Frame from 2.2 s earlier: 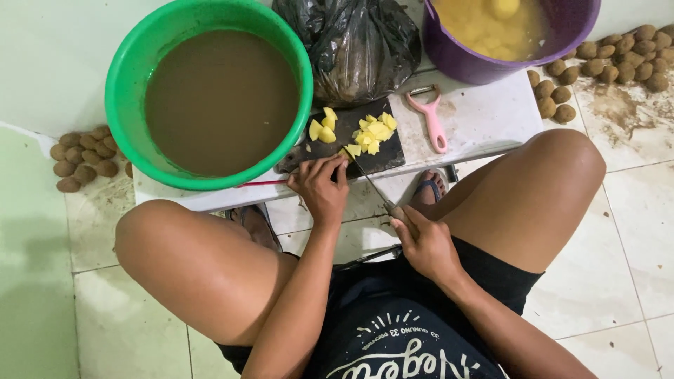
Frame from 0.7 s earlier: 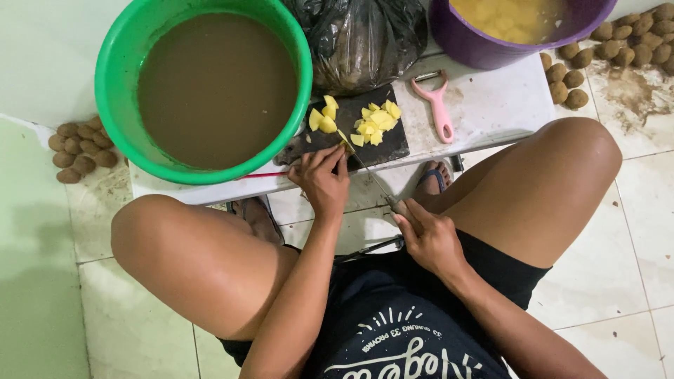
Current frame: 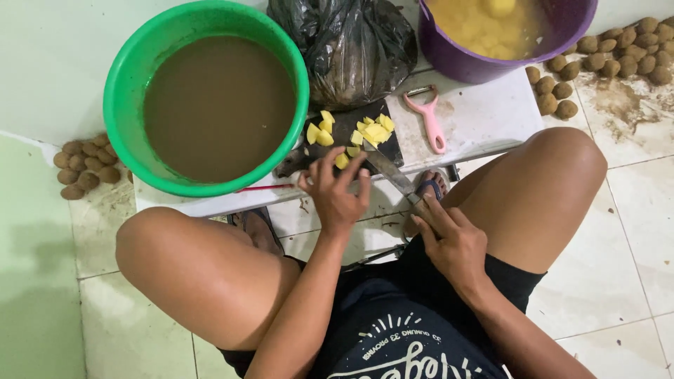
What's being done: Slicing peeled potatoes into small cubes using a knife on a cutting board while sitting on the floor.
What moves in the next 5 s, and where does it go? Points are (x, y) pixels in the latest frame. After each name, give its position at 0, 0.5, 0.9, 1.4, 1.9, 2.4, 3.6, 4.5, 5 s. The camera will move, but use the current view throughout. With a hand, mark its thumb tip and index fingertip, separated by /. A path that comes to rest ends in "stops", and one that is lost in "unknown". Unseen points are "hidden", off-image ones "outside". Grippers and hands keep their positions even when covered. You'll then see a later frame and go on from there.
kitchen knife: (406, 189) (427, 181) (395, 201) (375, 204) (374, 203) (378, 205) (401, 192) (377, 205) (378, 203)
left hand: (367, 170)/(365, 156) (372, 154)/(363, 141) (339, 169)/(334, 158) (338, 167)/(331, 161) (337, 164)/(330, 158) (335, 166)/(334, 158) (345, 167)/(346, 152) (339, 167)/(331, 165) (335, 166)/(334, 164)
right hand: (417, 219)/(426, 196) (447, 215)/(453, 194) (404, 229)/(411, 211) (387, 232)/(395, 213) (384, 229)/(393, 211) (389, 234)/(398, 215) (411, 221)/(421, 198) (391, 230)/(395, 213) (388, 228)/(395, 208)

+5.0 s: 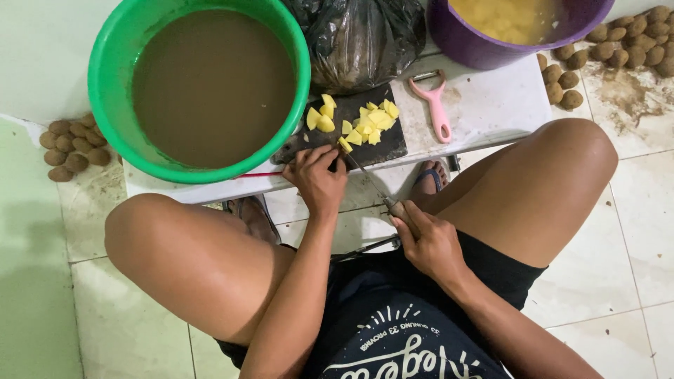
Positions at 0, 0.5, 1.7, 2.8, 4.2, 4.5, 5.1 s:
kitchen knife: (384, 195) (379, 191) (416, 187) (391, 198) (382, 193) (386, 196) (394, 200)
left hand: (340, 155)/(339, 152) (339, 153)/(340, 149) (374, 157)/(374, 141) (342, 157)/(340, 151) stops
right hand: (394, 220)/(402, 200) (392, 215)/(398, 196) (424, 218)/(438, 197) (406, 226)/(412, 210) (395, 215)/(400, 196) (401, 223)/(407, 205) (407, 229)/(415, 213)

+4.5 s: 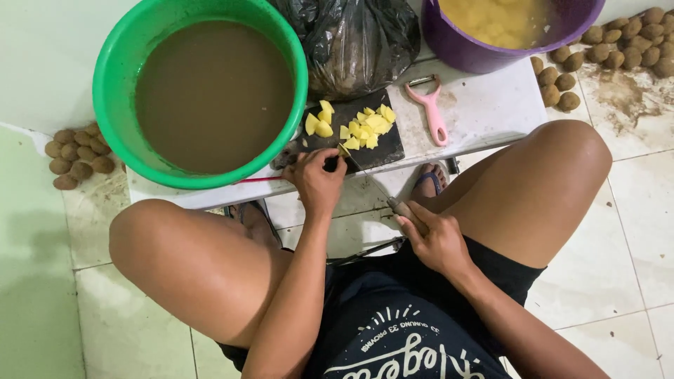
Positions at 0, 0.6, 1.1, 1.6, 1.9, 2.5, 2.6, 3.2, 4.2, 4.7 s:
kitchen knife: (385, 196) (393, 200) (419, 186) (410, 190) (385, 197) (385, 198) (385, 198) (381, 193) (431, 180) (431, 183)
small peeled potato piece: (342, 151) (343, 151) (353, 146) (344, 150) (342, 151) (343, 150) (344, 150) (344, 150) (358, 146) (347, 148)
left hand: (340, 156)/(337, 151) (342, 157)/(340, 152) (384, 156)/(375, 142) (347, 161)/(336, 146) (339, 158)/(338, 150) (340, 158)/(339, 153) (340, 158)/(339, 153) (339, 158)/(338, 154) (391, 153)/(385, 138) (355, 153)/(344, 131)
right hand: (401, 223)/(407, 205) (407, 229)/(414, 213) (432, 217)/(442, 193) (422, 222)/(431, 202) (400, 223)/(405, 209) (400, 223)/(405, 208) (400, 222)/(405, 207) (394, 217)/(399, 198) (442, 209)/(453, 188) (446, 215)/(456, 191)

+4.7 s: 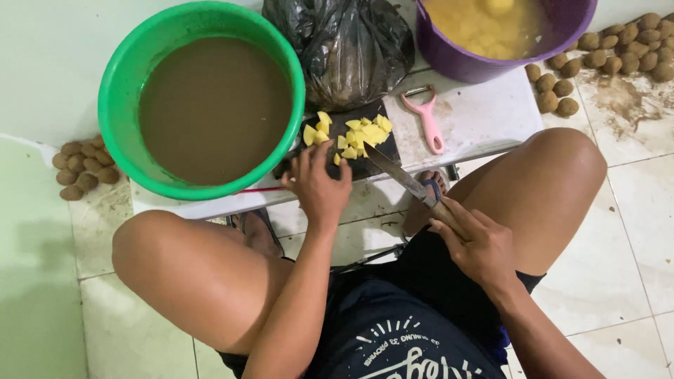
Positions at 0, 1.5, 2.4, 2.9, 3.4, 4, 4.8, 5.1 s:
kitchen knife: (419, 191) (383, 206) (377, 208) (380, 210) (384, 206) (386, 204) (377, 206) (379, 206)
left hand: (345, 163)/(333, 143) (333, 170)/(333, 164) (331, 171)/(328, 166) (336, 169)/(335, 162) (338, 166)/(337, 160) (334, 165)/(331, 158) stops
right hand: (435, 222)/(444, 198) (396, 228)/(400, 215) (391, 231)/(395, 214) (396, 229)/(393, 221) (403, 224)/(400, 213) (403, 225)/(404, 211) (394, 230)/(396, 213) (394, 230)/(398, 213)

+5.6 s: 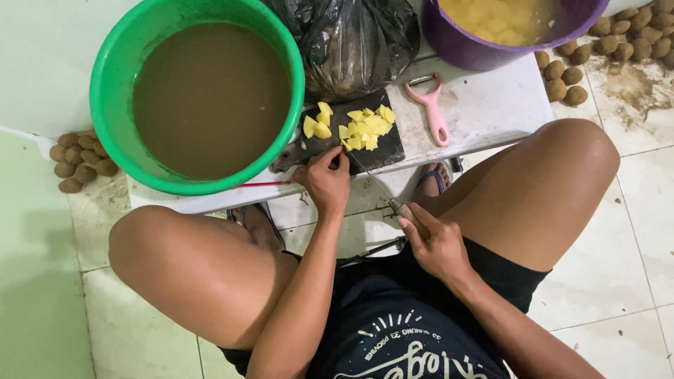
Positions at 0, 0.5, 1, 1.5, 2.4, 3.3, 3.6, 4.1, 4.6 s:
kitchen knife: (389, 198) (388, 195) (391, 201) (403, 195) (429, 192) (411, 202) (406, 202) stops
peeled potato wedge: (310, 126) (310, 126) (310, 126) (310, 126) (310, 126) (320, 141) (322, 145) (342, 149) (342, 151)
left hand: (344, 155)/(341, 147) (347, 154)/(343, 146) (345, 154)/(343, 147) (345, 157)/(341, 145) (353, 151)/(350, 125) (335, 149)/(329, 122) (329, 155)/(317, 137) (359, 160)/(324, 139) (316, 134)/(312, 130)
right hand: (400, 221)/(407, 204) (402, 217)/(407, 202) (404, 226)/(410, 210) (412, 221)/(419, 199) (442, 226)/(451, 202) (430, 231)/(437, 219) (423, 231)/(428, 216) stops

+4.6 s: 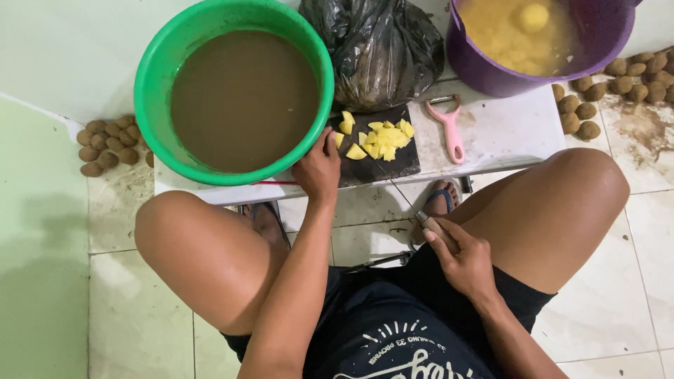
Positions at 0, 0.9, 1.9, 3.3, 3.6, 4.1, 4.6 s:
kitchen knife: (412, 206) (410, 205) (392, 203) (394, 204) (396, 203) (394, 200) (386, 191)
left hand: (332, 134)/(329, 130) (349, 164)/(353, 152) stops
right hand: (427, 236)/(433, 223) (422, 232)/(429, 218) (407, 232)/(414, 213) (406, 235)/(414, 214) (408, 233)/(417, 212) (407, 232)/(414, 210) (397, 217)/(406, 199)

